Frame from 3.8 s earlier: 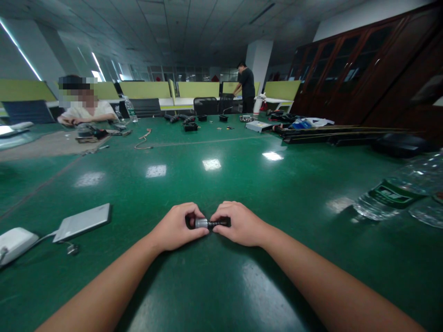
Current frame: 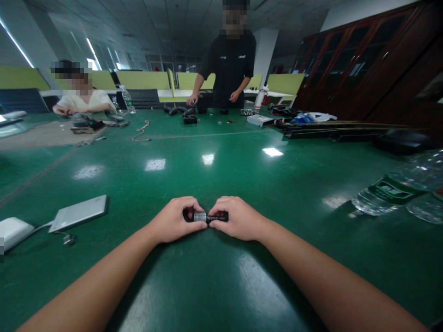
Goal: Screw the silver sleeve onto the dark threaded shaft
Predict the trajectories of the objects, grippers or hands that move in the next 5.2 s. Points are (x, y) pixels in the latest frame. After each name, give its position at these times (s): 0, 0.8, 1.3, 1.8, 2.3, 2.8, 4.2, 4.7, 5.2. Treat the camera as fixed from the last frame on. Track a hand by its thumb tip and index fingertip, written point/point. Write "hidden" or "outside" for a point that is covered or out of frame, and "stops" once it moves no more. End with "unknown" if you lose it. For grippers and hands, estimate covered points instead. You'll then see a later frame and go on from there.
black coil spring: (216, 218) (217, 217) (219, 217) (228, 214) (230, 212) (215, 217) (218, 219) stops
right hand: (212, 224)/(209, 220) (215, 223)/(211, 220) (217, 222)/(213, 219) (226, 219)/(222, 217) (226, 219)/(222, 215) (218, 225)/(208, 211) (217, 224)/(210, 221) (220, 224)/(213, 222) (219, 223)/(215, 221)

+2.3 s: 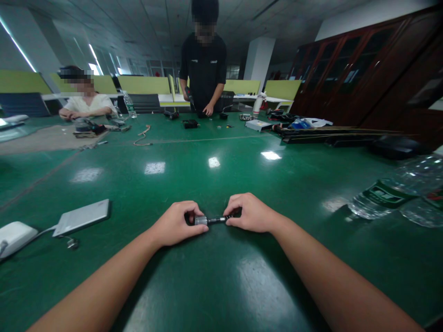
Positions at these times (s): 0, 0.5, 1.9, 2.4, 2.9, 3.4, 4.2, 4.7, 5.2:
black coil spring: (231, 216) (217, 221) (219, 223) (220, 223) (222, 222) (226, 220) (217, 221) stops
right hand: (227, 223)/(223, 219) (220, 228)/(210, 216) (219, 228)/(212, 225) (221, 228)/(214, 226) (221, 227)/(216, 225) (224, 226)/(221, 224) (221, 226)/(211, 217) (218, 229)/(210, 221) (214, 228)/(210, 224)

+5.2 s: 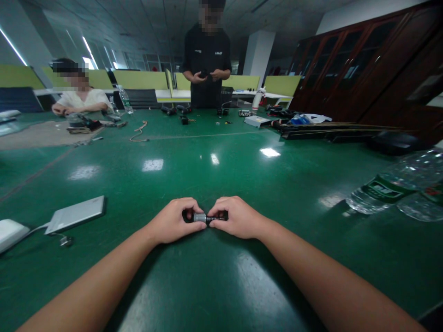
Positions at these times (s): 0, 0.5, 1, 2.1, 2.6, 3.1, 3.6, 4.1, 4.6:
black coil spring: (215, 218) (217, 218) (220, 217) (225, 216) (233, 209) (228, 214) (216, 219) stops
right hand: (212, 224)/(207, 220) (215, 224)/(210, 221) (218, 224)/(214, 221) (223, 223)/(220, 219) (230, 217)/(227, 213) (226, 221)/(222, 218) (218, 225)/(210, 217) (213, 224)/(206, 219) (216, 225)/(209, 221)

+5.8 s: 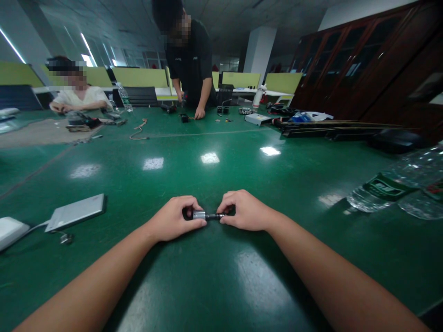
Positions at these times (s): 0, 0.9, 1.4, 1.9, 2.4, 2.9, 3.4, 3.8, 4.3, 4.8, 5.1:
black coil spring: (223, 215) (231, 210) (215, 216) (214, 217) (215, 218) (216, 217) (216, 217) (218, 217) (221, 216) (226, 214) (232, 209)
right hand: (222, 221)/(218, 218) (229, 217)/(224, 214) (218, 223)/(210, 213) (209, 224)/(205, 219) (212, 222)/(207, 219) (215, 222)/(209, 219) (216, 222)/(211, 219) (217, 222)/(212, 219) (220, 221)/(217, 218) (224, 220)/(221, 216) (229, 216)/(227, 214)

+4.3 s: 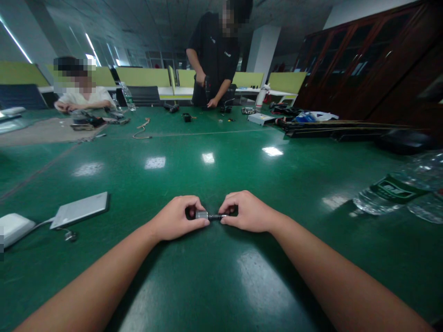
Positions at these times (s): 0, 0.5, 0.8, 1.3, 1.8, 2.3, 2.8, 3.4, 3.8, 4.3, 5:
black coil spring: (224, 216) (229, 214) (235, 209) (217, 217) (218, 215) (218, 216) (218, 216) (221, 216) (224, 216) (229, 214) (230, 213)
right hand: (223, 222)/(220, 218) (227, 220)/(224, 216) (232, 216)/(230, 214) (220, 222)/(210, 211) (217, 222)/(210, 216) (213, 223)/(209, 218) (216, 222)/(212, 220) (221, 222)/(215, 219) (224, 222)/(220, 219) (227, 220)/(223, 218) (226, 221)/(221, 215)

